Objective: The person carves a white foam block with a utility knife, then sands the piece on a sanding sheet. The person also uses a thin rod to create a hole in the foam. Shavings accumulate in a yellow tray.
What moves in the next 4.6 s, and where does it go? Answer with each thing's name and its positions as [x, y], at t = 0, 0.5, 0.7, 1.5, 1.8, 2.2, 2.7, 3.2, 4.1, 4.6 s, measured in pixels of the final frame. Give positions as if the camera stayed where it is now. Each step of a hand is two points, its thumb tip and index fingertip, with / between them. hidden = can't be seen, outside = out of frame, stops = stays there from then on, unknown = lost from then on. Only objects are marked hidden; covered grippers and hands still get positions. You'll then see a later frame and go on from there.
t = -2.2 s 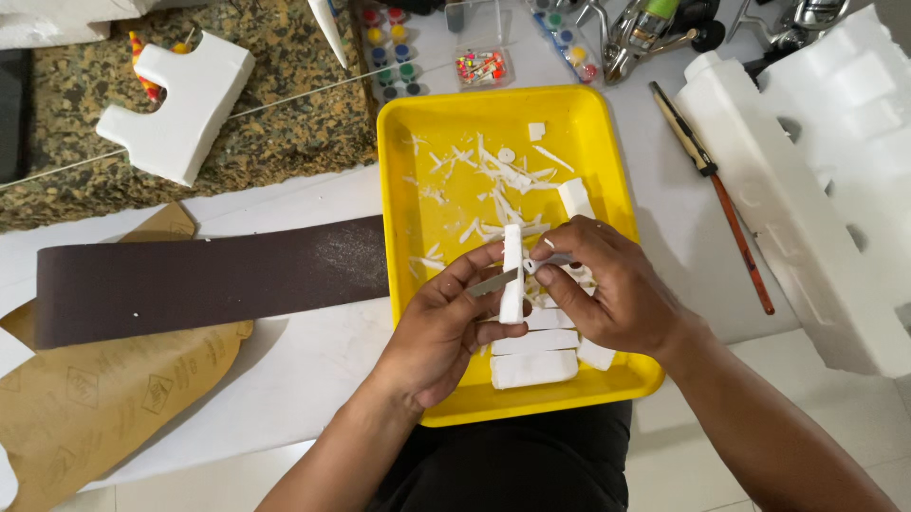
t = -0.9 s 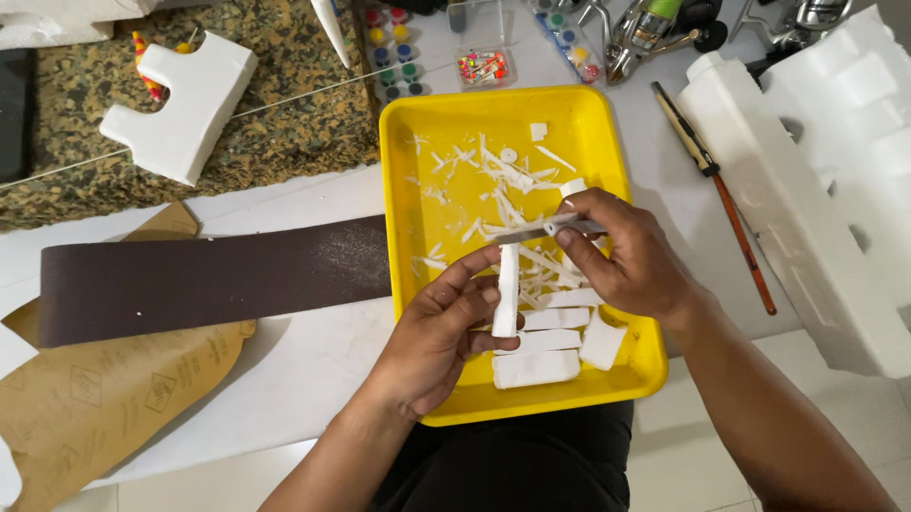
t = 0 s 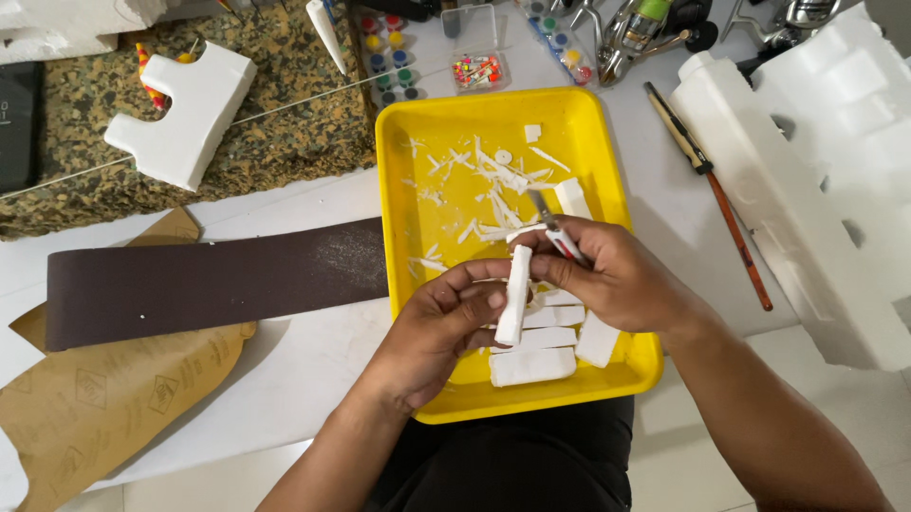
tapered white foam piece: [514, 294] [482, 256] [479, 258] [483, 264] [488, 265] [489, 264] [491, 264] [499, 264] [499, 270] [502, 276]
white and red utility knife: [561, 239] [560, 243] [555, 257] [518, 287] [516, 293] [517, 293] [525, 275] [535, 261] [536, 241] [541, 236]
left hand: [498, 296]/[513, 270] [468, 265]/[483, 234] [465, 266]/[479, 232] [475, 269]/[487, 238] [477, 270]/[488, 240] [480, 272]/[492, 239] [478, 271]/[491, 237] [487, 273]/[498, 239] [487, 278]/[497, 246] [492, 281]/[500, 241]
right hand: [537, 260]/[521, 243] [570, 235]/[568, 190] [561, 256]/[556, 232] [520, 289]/[515, 278] [510, 299]/[506, 287] [514, 300]/[509, 289] [526, 279]/[523, 266] [534, 266]/[530, 250] [532, 248]/[529, 237] [537, 236]/[533, 232]

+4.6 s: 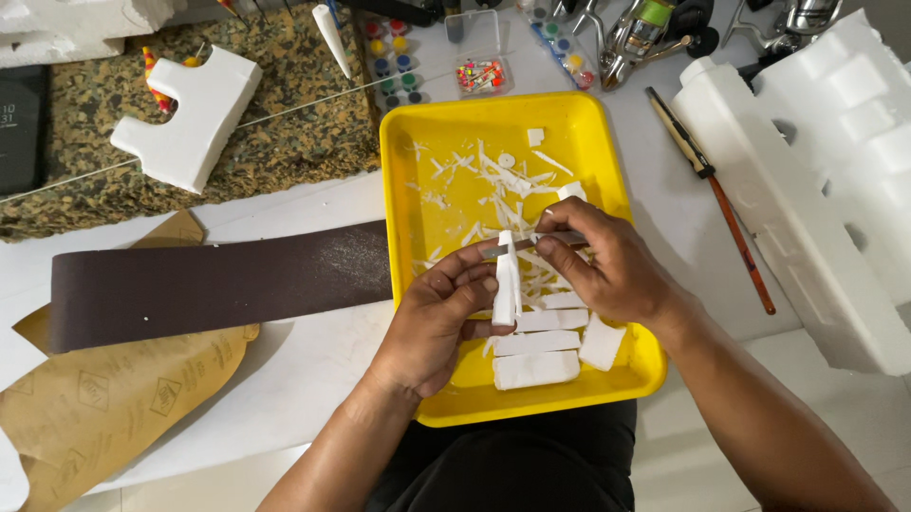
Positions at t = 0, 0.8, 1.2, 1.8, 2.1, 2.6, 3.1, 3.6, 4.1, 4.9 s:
white and red utility knife: [545, 239] [546, 224] [557, 226] [566, 225] [540, 300] [534, 296] [547, 269] [541, 260] [536, 256] [546, 215]
left hand: [496, 284]/[504, 244] [478, 293]/[486, 246] [484, 288]/[493, 253] [499, 288]/[508, 254] [483, 279]/[498, 256] [489, 281]/[503, 262] [482, 288]/[495, 268] [495, 291]/[505, 264] [506, 297]/[512, 257] [481, 293]/[487, 252]
right hand: [541, 239]/[537, 235] [546, 219]/[542, 214] [533, 258]/[518, 224] [543, 248]/[531, 208] [540, 311]/[539, 289] [535, 304]/[533, 287] [545, 273]/[547, 263] [538, 263]/[538, 252] [533, 261]/[528, 252] [547, 221]/[537, 222]

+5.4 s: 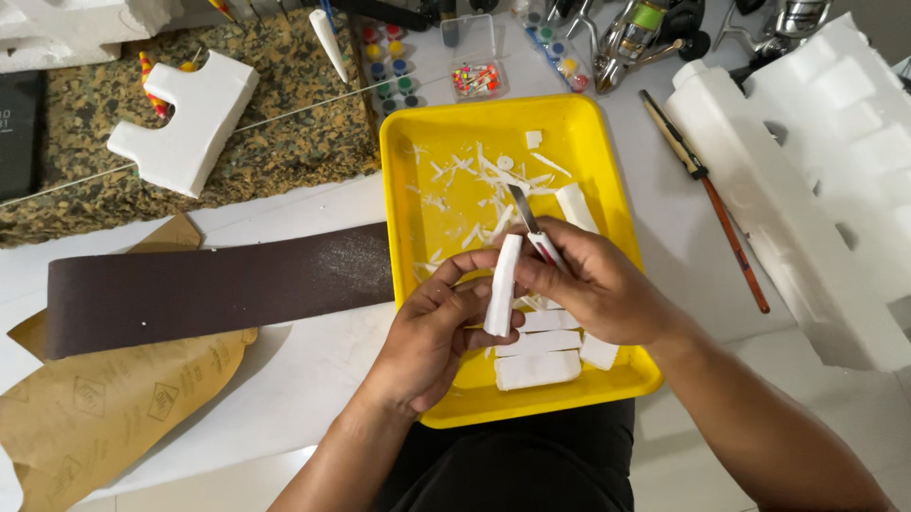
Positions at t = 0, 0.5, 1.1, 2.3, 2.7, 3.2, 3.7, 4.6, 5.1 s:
tapered white foam piece: [503, 284] [502, 278] [508, 300] [530, 282] [541, 278] [533, 266] [521, 255] [510, 232] [511, 235]
white and red utility knife: [541, 242] [551, 249] [542, 254] [617, 261] [643, 285] [640, 281] [604, 267] [539, 219] [543, 234]
left hand: [483, 290]/[500, 260] [491, 290]/[498, 253] [505, 306]/[507, 261] [511, 312]/[498, 271] [520, 297]/[500, 266] [499, 276]/[491, 229] [507, 238]/[518, 212] [501, 213]/[515, 180] [503, 218]/[517, 185]
right hand: [515, 262]/[491, 242] [549, 260]/[542, 237] [541, 256]/[531, 248] [557, 291]/[552, 260] [570, 288]/[570, 264] [559, 299]/[573, 274] [561, 302]/[580, 253] [536, 214]/[534, 220] [542, 230]/[538, 233]

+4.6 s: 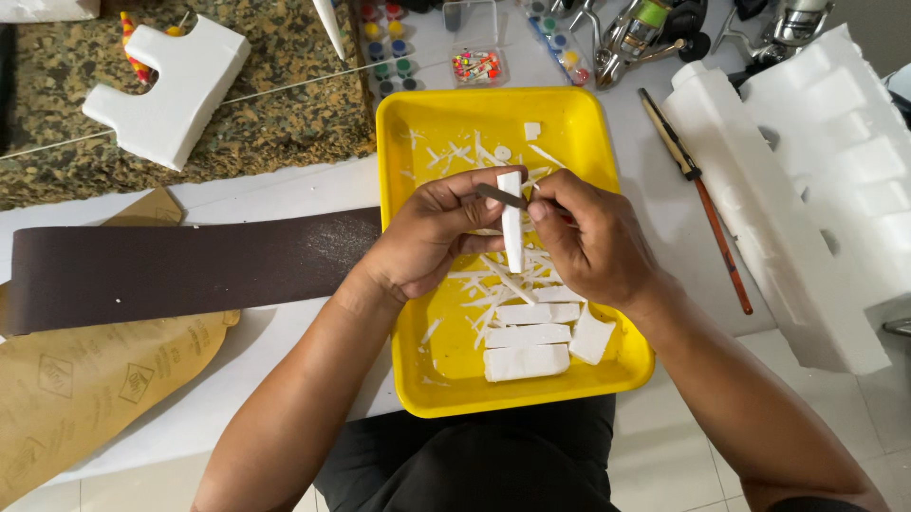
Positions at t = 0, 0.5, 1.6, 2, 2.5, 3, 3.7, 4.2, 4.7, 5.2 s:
tapered white foam piece: [511, 222] [511, 226] [508, 222] [508, 222] [504, 215] [499, 203] [487, 199] [502, 221] stops
white and red utility knife: [541, 210] [544, 226] [537, 244] [533, 250] [541, 258] [558, 255] [582, 263] [532, 219] [546, 231] [544, 245]
left hand: [503, 202]/[518, 170] [505, 208]/[520, 176] [501, 203]/[516, 178] [502, 202]/[515, 178] [497, 197]/[510, 174] [488, 188]/[497, 167] [475, 182]/[490, 162] [485, 204]/[503, 176] [488, 201]/[505, 169] [495, 206]/[512, 174]
right hand: [539, 205]/[536, 212] [543, 222]/[539, 225] [535, 240]/[530, 247] [530, 242]/[525, 251] [540, 254]/[535, 260] [556, 249]/[551, 258] [583, 254]/[573, 257] [532, 219]/[531, 208] [547, 231]/[550, 224] [548, 243]/[549, 237]

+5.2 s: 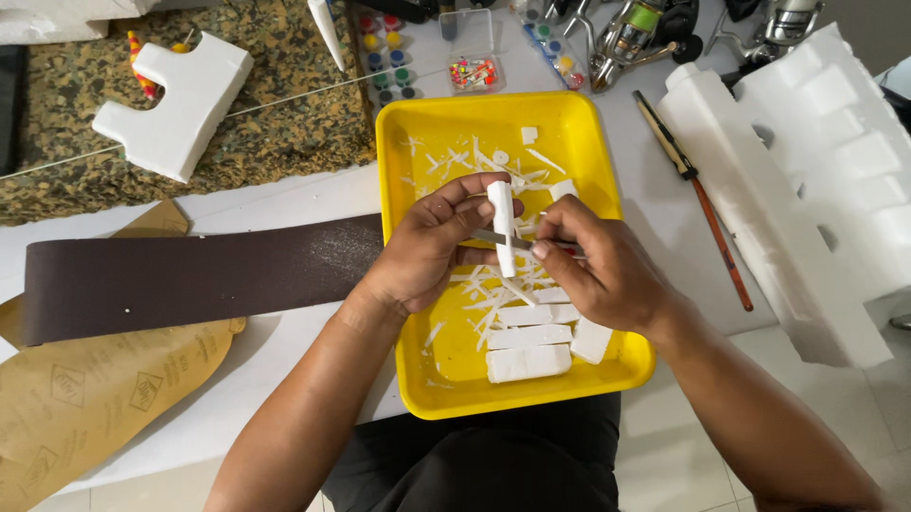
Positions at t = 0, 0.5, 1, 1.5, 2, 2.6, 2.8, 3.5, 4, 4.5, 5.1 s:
tapered white foam piece: [503, 228] [497, 227] [494, 225] [477, 210] [488, 205] [494, 212] [487, 224] [490, 230] [490, 229] [488, 227] [483, 217]
white and red utility knife: [541, 247] [522, 253] [525, 258] [548, 260] [566, 238] [572, 225] [549, 229] [526, 231] [520, 240] [518, 252] [537, 262]
left hand: [492, 210]/[508, 179] [485, 208]/[501, 180] [482, 204]/[497, 174] [465, 195]/[479, 167] [466, 194]/[475, 177] [472, 201]/[478, 168] [469, 203]/[480, 175] [475, 207]/[485, 180] [478, 205]/[486, 179] [476, 204]/[482, 176] [470, 201]/[479, 173]
right hand: [545, 246]/[546, 240] [527, 253]/[527, 247] [528, 259]/[528, 252] [561, 260]/[558, 248] [518, 280]/[535, 232] [539, 243]/[541, 219] [549, 220]/[538, 235] [519, 228]/[525, 239] [517, 235]/[521, 250] [515, 244]/[519, 256] [531, 257]/[537, 271]

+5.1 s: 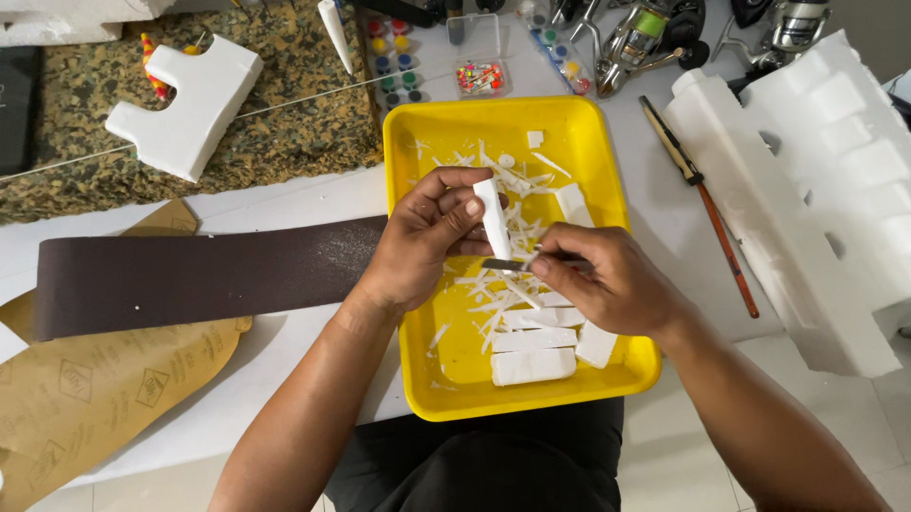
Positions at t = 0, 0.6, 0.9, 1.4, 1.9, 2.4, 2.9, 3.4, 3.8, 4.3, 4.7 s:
tapered white foam piece: [492, 220] [485, 208] [492, 222] [463, 256] stops
white and red utility knife: [547, 266] [578, 271] [532, 298] [538, 291] [616, 297] stops
yellow plastic tray: [514, 256] [514, 256] [514, 256] [514, 256] [520, 257] [518, 259] [552, 265] [597, 266] stops
long thin rod: hidden hidden hidden [117, 227] [117, 227] [166, 233] [192, 229] [173, 225] [159, 208] [205, 155] [231, 187]
left hand: [478, 204]/[487, 177] [481, 211]/[475, 172] [494, 227]/[497, 195] [424, 111]/[418, 107] [267, 53]/[277, 29] [300, 184]/[306, 204] [312, 187]/[314, 179] [306, 177]/[306, 180] [306, 168]/[301, 159] [250, 144]/[245, 142] [264, 174]/[264, 174]
right hand: [538, 261]/[544, 275] [576, 283]/[585, 261] [526, 313]/[532, 295] [570, 283]/[573, 272] [642, 294]/[647, 281] [630, 300]/[644, 260] [664, 300]/[679, 261] [710, 298]/[712, 263] stops

